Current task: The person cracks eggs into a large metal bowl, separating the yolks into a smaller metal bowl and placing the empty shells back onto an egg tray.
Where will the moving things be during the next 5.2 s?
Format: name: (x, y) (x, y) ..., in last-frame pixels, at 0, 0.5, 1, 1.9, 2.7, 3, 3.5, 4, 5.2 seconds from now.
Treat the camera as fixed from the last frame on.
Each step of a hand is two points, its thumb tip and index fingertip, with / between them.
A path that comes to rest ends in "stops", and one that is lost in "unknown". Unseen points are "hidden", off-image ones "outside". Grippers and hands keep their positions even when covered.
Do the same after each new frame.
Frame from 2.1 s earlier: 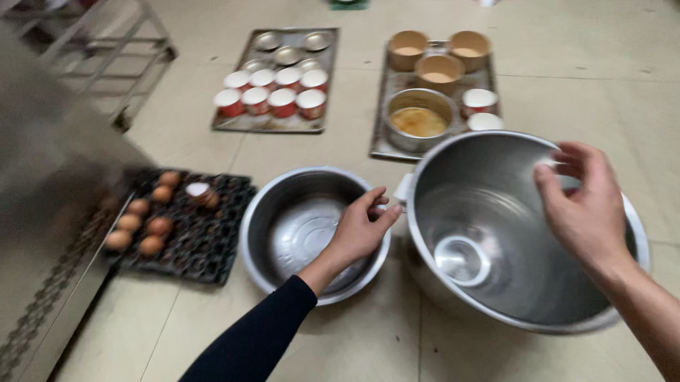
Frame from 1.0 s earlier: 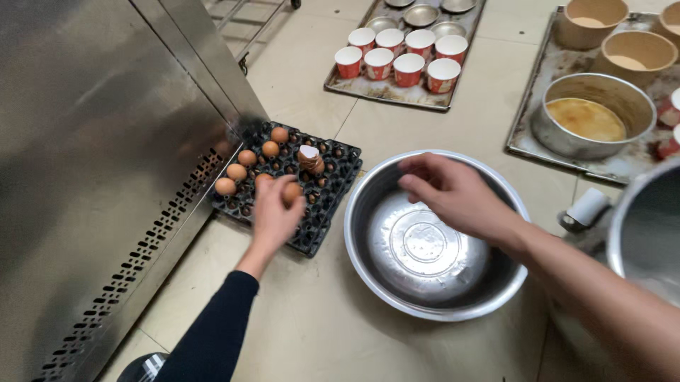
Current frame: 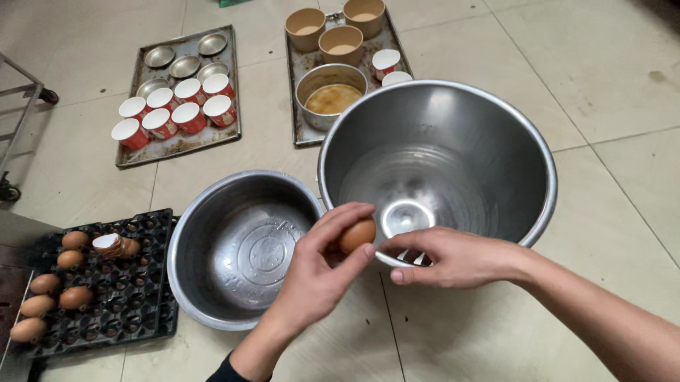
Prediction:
brown egg: (356, 235) (383, 239) (385, 241) (377, 240) (407, 198) (400, 200) (402, 194) (405, 194) (416, 185)
left hand: (370, 247)/(372, 209) (383, 271)/(400, 237) (387, 273)/(403, 240) (378, 264)/(388, 234) (399, 201)/(395, 173) (404, 204)/(398, 176) (412, 201)/(406, 174) (412, 199)/(403, 176) (410, 177)/(411, 171)
right hand: (396, 273)/(380, 252) (393, 274)/(377, 253) (396, 273)/(381, 253) (394, 274)/(381, 253) (407, 209)/(401, 174) (404, 207)/(398, 177) (412, 202)/(406, 175) (411, 201)/(413, 177) (428, 182)/(422, 165)

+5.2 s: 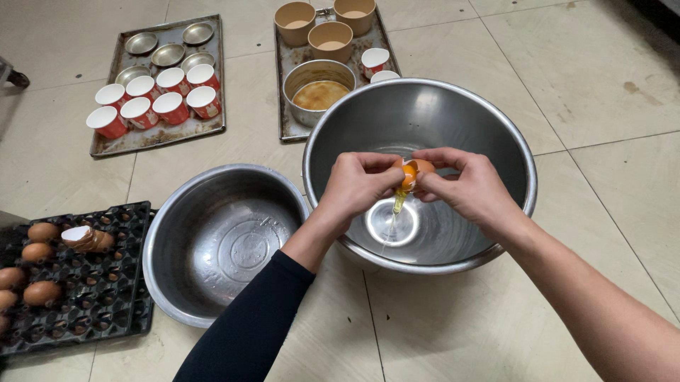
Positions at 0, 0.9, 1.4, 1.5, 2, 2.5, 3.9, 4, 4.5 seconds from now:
brown egg: (412, 173) (421, 160) (420, 157) (418, 158) (421, 161) (435, 153) (427, 161) (426, 161) (433, 149)
left hand: (403, 169)/(404, 165) (374, 152)/(374, 121) (384, 176)/(387, 146) (388, 176)/(388, 149) (397, 179)/(399, 153) (387, 171)/(387, 144) (389, 182)/(397, 149) (393, 181)/(400, 148) (401, 177)/(400, 150)
right hand: (420, 175)/(415, 159) (435, 163)/(422, 141) (433, 159)/(422, 138) (429, 161)/(420, 139) (422, 166)/(418, 143) (424, 165)/(421, 136) (426, 163)/(421, 142) (426, 162)/(419, 141) (425, 163)/(417, 134)

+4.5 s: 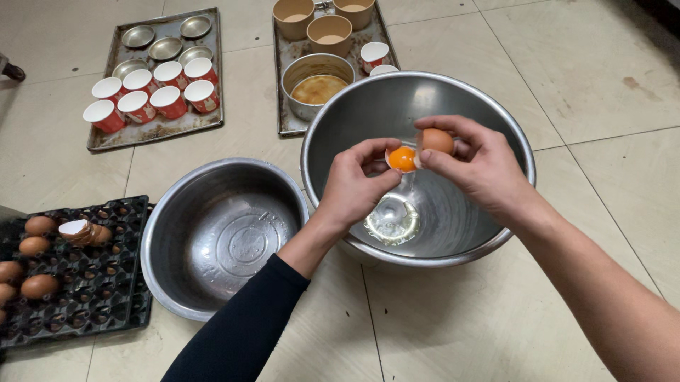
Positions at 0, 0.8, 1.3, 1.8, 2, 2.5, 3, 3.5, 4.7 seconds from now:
brown egg: (432, 144) (420, 160) (427, 158) (429, 157) (432, 156) (428, 153) (435, 148) (337, 148) (224, 196)
left hand: (399, 172)/(399, 145) (389, 167)/(391, 135) (384, 204)/(407, 160) (377, 206)/(408, 157) (376, 200)/(400, 146) (399, 208)/(407, 145) (404, 199)/(411, 153) (248, 179)/(240, 157) (193, 209)/(182, 179)
right hand: (423, 158)/(416, 129) (419, 166)/(415, 142) (427, 158)/(418, 139) (439, 146)/(426, 136) (442, 142)/(426, 138) (438, 144)/(424, 137) (443, 146)/(434, 131) (343, 147)/(331, 125) (231, 199)/(221, 183)

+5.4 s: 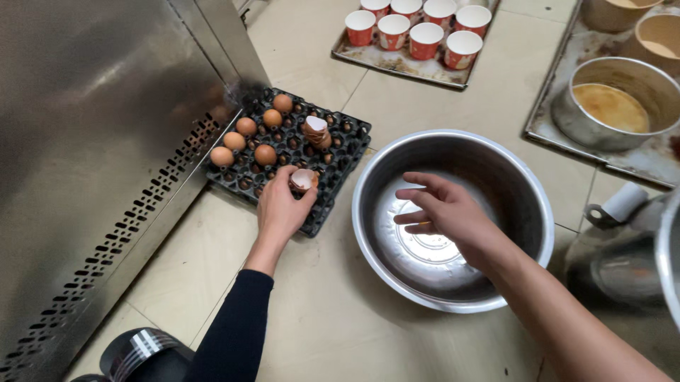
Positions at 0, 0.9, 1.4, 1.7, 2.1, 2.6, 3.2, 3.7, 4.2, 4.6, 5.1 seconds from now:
brown egg: (265, 155) (257, 139) (464, 192) outside outside outside outside outside outside outside outside
left hand: (314, 187)/(298, 170) (269, 143)/(253, 124) (457, 192)/(458, 169) outside outside outside outside outside outside outside outside
right hand: (411, 191)/(405, 175) (362, 154)/(356, 147) (580, 196)/(548, 178) outside outside outside outside outside outside outside outside

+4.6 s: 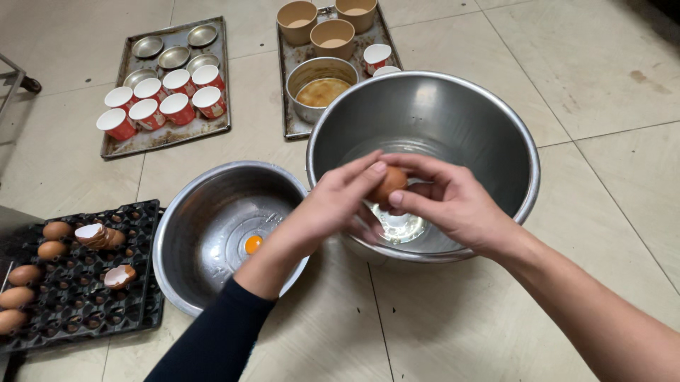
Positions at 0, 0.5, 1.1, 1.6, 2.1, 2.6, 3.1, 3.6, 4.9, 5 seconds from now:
brown egg: (387, 185) (391, 183) (399, 182) (399, 180) (404, 167) (407, 160) (401, 161) (417, 156) (400, 165) (400, 166)
left hand: (379, 172)/(399, 165) (396, 193)/(393, 166) (400, 192)/(398, 169) (399, 186)/(395, 162) (387, 169)/(388, 153) (375, 152)/(386, 148) (392, 164)/(388, 136) (371, 160)/(373, 117) (387, 179)/(388, 143) (387, 183)/(390, 143)
right hand: (395, 200)/(380, 162) (395, 197)/(392, 167) (403, 191)/(398, 169) (406, 185)/(404, 166) (414, 169)/(413, 151) (424, 167)/(421, 138) (411, 172)/(407, 142) (423, 166)/(420, 129) (409, 184)/(408, 150) (409, 185)/(406, 149)

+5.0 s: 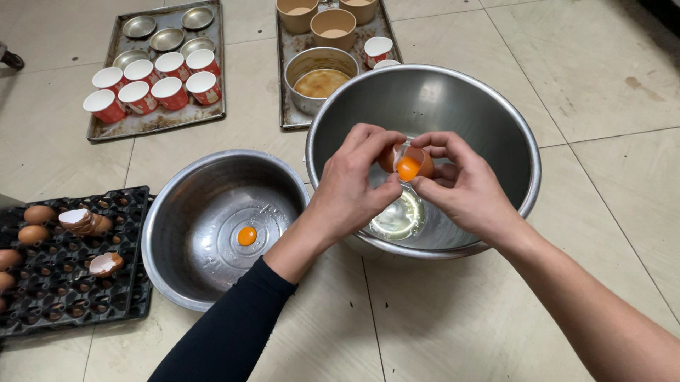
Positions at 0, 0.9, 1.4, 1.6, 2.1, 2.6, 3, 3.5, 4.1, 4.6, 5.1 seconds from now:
brown egg: (408, 161) (415, 158) (438, 159) (431, 166) (406, 194) (402, 188) (421, 183) (401, 188) (345, 157) (243, 184) (197, 209)
left hand: (395, 178)/(400, 138) (397, 179)/(400, 146) (376, 167)/(376, 136) (375, 167)/(374, 134) (373, 160)/(365, 131) (375, 157)/(365, 127) (366, 159)/(360, 128) (372, 162)/(364, 132) (224, 179)/(228, 158) (192, 207)/(179, 183) (194, 219)/(184, 195)
right hand: (416, 181)/(414, 145) (419, 172)/(412, 137) (434, 178)/(428, 141) (429, 180)/(423, 142) (402, 210)/(386, 154) (400, 200)/(394, 144) (417, 193)/(407, 146) (406, 197)/(386, 158) (351, 174)/(338, 136) (246, 197)/(242, 166) (217, 221)/(215, 193)

